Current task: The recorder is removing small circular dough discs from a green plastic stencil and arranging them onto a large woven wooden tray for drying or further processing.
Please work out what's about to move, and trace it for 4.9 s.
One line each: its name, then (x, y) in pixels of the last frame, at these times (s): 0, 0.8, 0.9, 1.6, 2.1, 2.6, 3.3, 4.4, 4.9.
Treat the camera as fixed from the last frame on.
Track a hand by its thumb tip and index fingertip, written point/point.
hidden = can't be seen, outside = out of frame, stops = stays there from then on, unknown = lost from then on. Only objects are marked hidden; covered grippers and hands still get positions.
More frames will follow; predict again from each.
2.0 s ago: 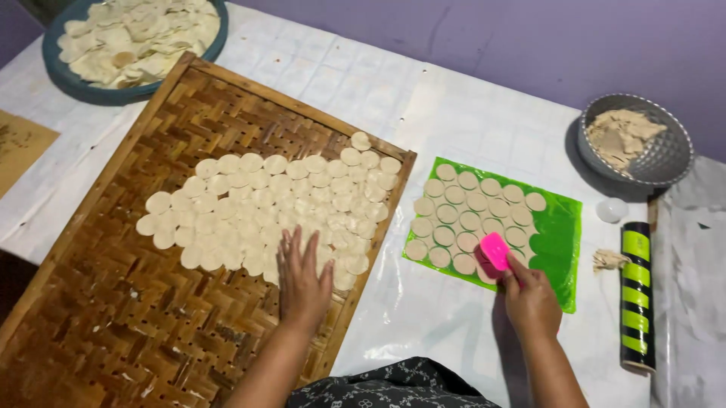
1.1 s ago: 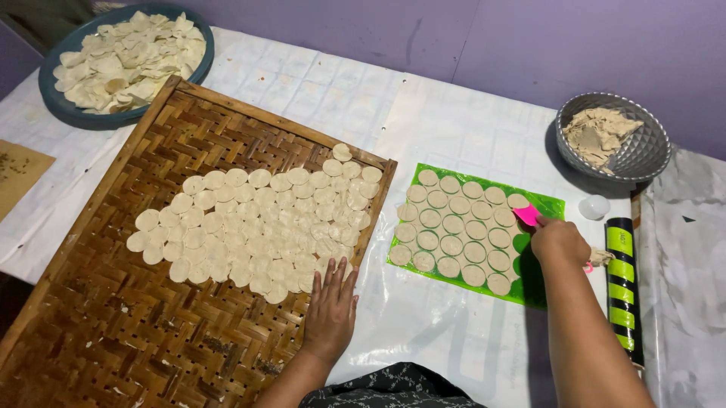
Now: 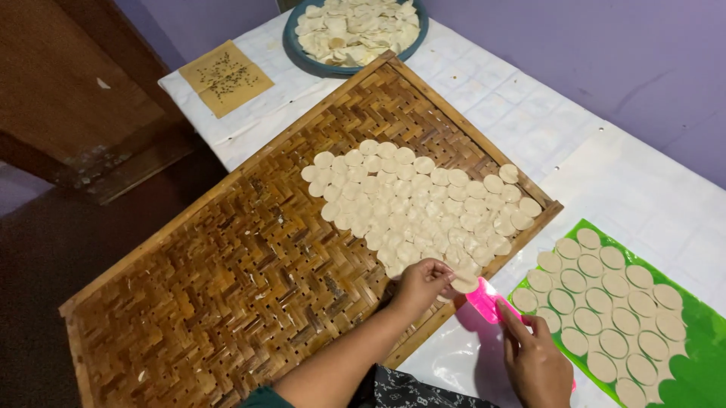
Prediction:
pink plastic spatula: (485, 300) (512, 320) (512, 320) (506, 325) (583, 347) (652, 398) (662, 372) outside outside
round dough disc: (464, 281) (304, 157) stops
ragged dough scrap: hidden hidden hidden hidden hidden (641, 371) (651, 351) outside hidden
left hand: (453, 276)/(451, 275) (299, 155)/(298, 155) (295, 152)/(295, 151) (289, 160)/(285, 147) (440, 263)/(438, 234) (463, 302)/(475, 274) stops
right hand: (504, 331)/(498, 305) (533, 353)/(529, 326) (533, 354)/(530, 327) (523, 359)/(521, 331) (586, 378)/(591, 358) outside (669, 400)/(674, 393) outside outside

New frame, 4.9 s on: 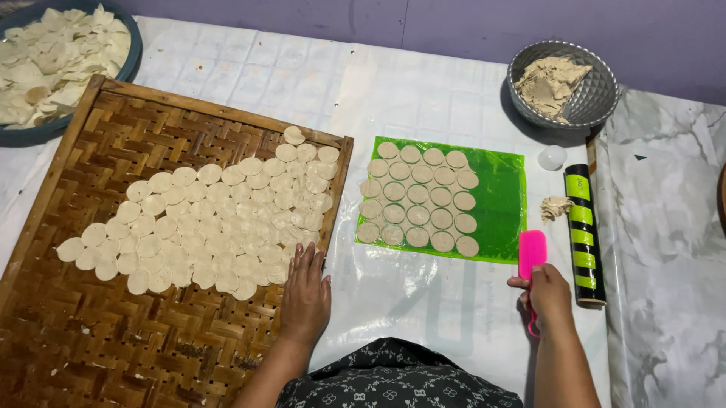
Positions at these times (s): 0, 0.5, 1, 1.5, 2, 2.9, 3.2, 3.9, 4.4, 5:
pink plastic spatula: (532, 254) (488, 260) (476, 260) (404, 273) (361, 279) hidden hidden (399, 265) (464, 243) (470, 245)
round dough disc: (466, 246) (466, 246) (463, 244) (382, 265) (344, 274) (62, 233) (70, 227) (48, 232) stops
left hand: (326, 279)/(320, 249) (323, 279)/(316, 251) (324, 280)/(317, 252) (342, 257)/(361, 259) (335, 265)/(335, 264) (55, 228)/(50, 225) (62, 226)/(60, 223) (57, 231)/(6, 215) (295, 276)/(284, 245) (310, 290)/(312, 263)
right hand: (538, 270)/(527, 273) (497, 281)/(498, 266) (491, 275)/(489, 263) (426, 290)/(418, 267) (389, 296)/(373, 277) unknown

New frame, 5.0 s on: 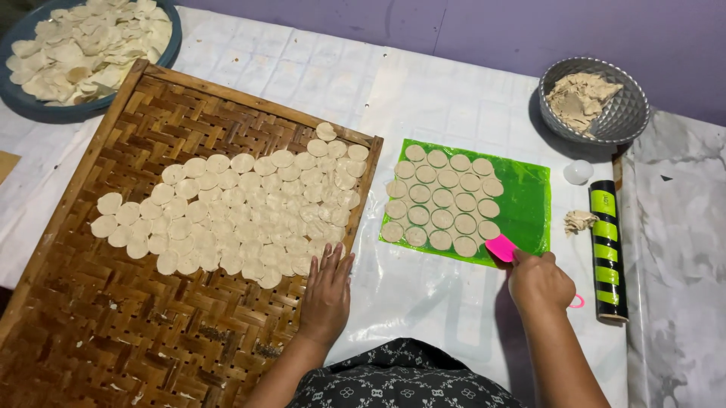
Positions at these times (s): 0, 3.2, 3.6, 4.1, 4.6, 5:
pink plastic spatula: (503, 248) hidden (466, 234) (499, 226) (490, 217) (390, 263)
round dough disc: (488, 209) (488, 209) (488, 209) (488, 209) (481, 202) (372, 258)
left hand: (345, 278)/(349, 253) (84, 234)/(55, 213) (235, 229)/(219, 206) (358, 290)/(362, 266) (355, 285)/(360, 263) (350, 253)/(370, 259)

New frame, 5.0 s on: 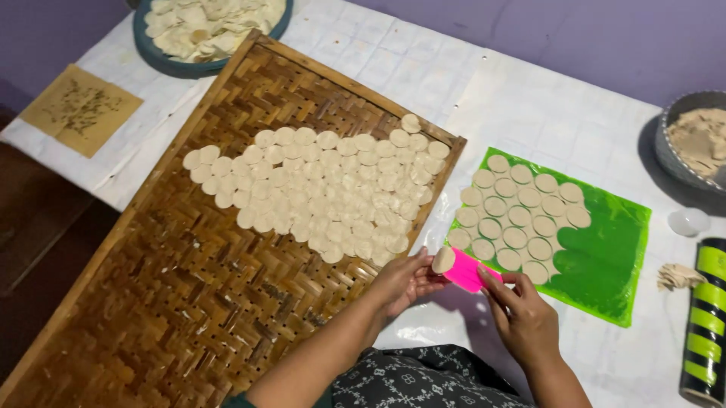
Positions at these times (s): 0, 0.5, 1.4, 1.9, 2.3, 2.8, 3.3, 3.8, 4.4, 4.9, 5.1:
pink plastic spatula: (464, 270) (456, 270) (469, 273) (494, 266) (599, 261) (595, 238) (582, 226) (444, 261) (472, 263) stops
round dough disc: (444, 260) (364, 245) (235, 215) (231, 210) stops
round dough disc: (579, 216) (579, 216) (579, 216) (579, 216) (579, 216) (579, 216) (571, 209) (424, 253) (270, 216) (222, 198) (223, 199)
left hand: (421, 249)/(439, 260) (371, 243)/(371, 242) (228, 220)/(226, 214) (242, 225)/(210, 212) (384, 265)/(384, 241) (400, 277)/(408, 259) (400, 270)/(406, 253) (414, 249)/(420, 250) (268, 216)/(266, 210) (211, 201)/(208, 199) (211, 201)/(209, 197)
right hand: (488, 294)/(482, 270) (477, 296)/(471, 273) (489, 297)/(485, 275) (512, 292)/(513, 271) (610, 279)/(617, 270) (616, 254)/(610, 248) (589, 252)/(596, 240) (468, 284)/(458, 262) (493, 286)/(487, 265) (500, 284)/(496, 264) (499, 284)/(496, 264)

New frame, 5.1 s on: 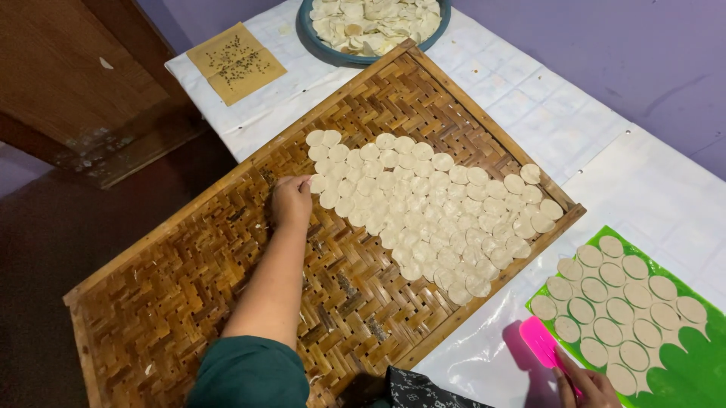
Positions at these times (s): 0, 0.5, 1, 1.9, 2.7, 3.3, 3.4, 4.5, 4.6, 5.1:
pink plastic spatula: (540, 341) (555, 347) outside (662, 371) (680, 351) outside (723, 347) outside outside outside
ragged dough scrap: hidden hidden (652, 352) (652, 352) (672, 337) outside (714, 333) outside outside outside
left hand: (308, 182)/(307, 178) (339, 196)/(322, 172) (473, 319)/(482, 290) (470, 323)/(485, 299) stops
right hand: (559, 373)/(563, 352) (571, 382)/(576, 361) outside (667, 401)/(673, 393) (683, 376)/(691, 371) outside outside outside outside outside

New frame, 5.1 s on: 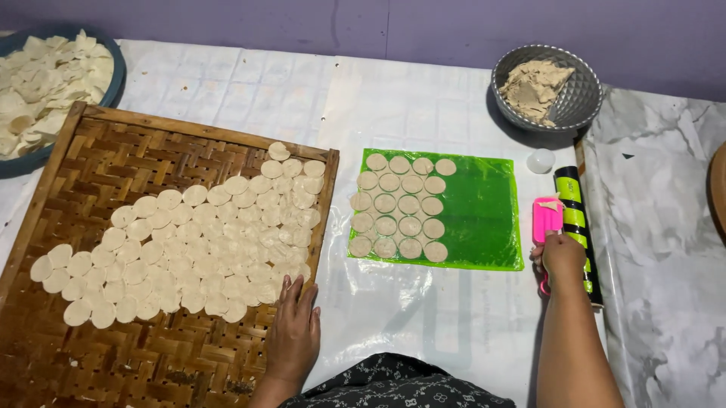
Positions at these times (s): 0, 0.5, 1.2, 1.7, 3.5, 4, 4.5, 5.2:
pink plastic spatula: (547, 220) (563, 226) (528, 250) (457, 267) (366, 302) (389, 288) (407, 281) (406, 280)
round dough disc: (434, 252) (434, 252) (434, 252) (434, 252) (352, 296) (224, 270) (74, 299) (69, 300)
left hand: (316, 309)/(314, 285) (316, 310)/(312, 286) (315, 311)/(311, 286) (313, 312)/(309, 288) (340, 294)/(344, 292) (220, 273)/(218, 270) (52, 297)/(50, 295) (55, 299)/(53, 300)
right hand: (549, 230)/(540, 242) (559, 250)/(558, 248) (542, 283)/(543, 262) (472, 285)/(470, 274) (400, 316)/(382, 302) (418, 302)/(405, 286) (432, 289)/(424, 275) (430, 287)/(424, 274)

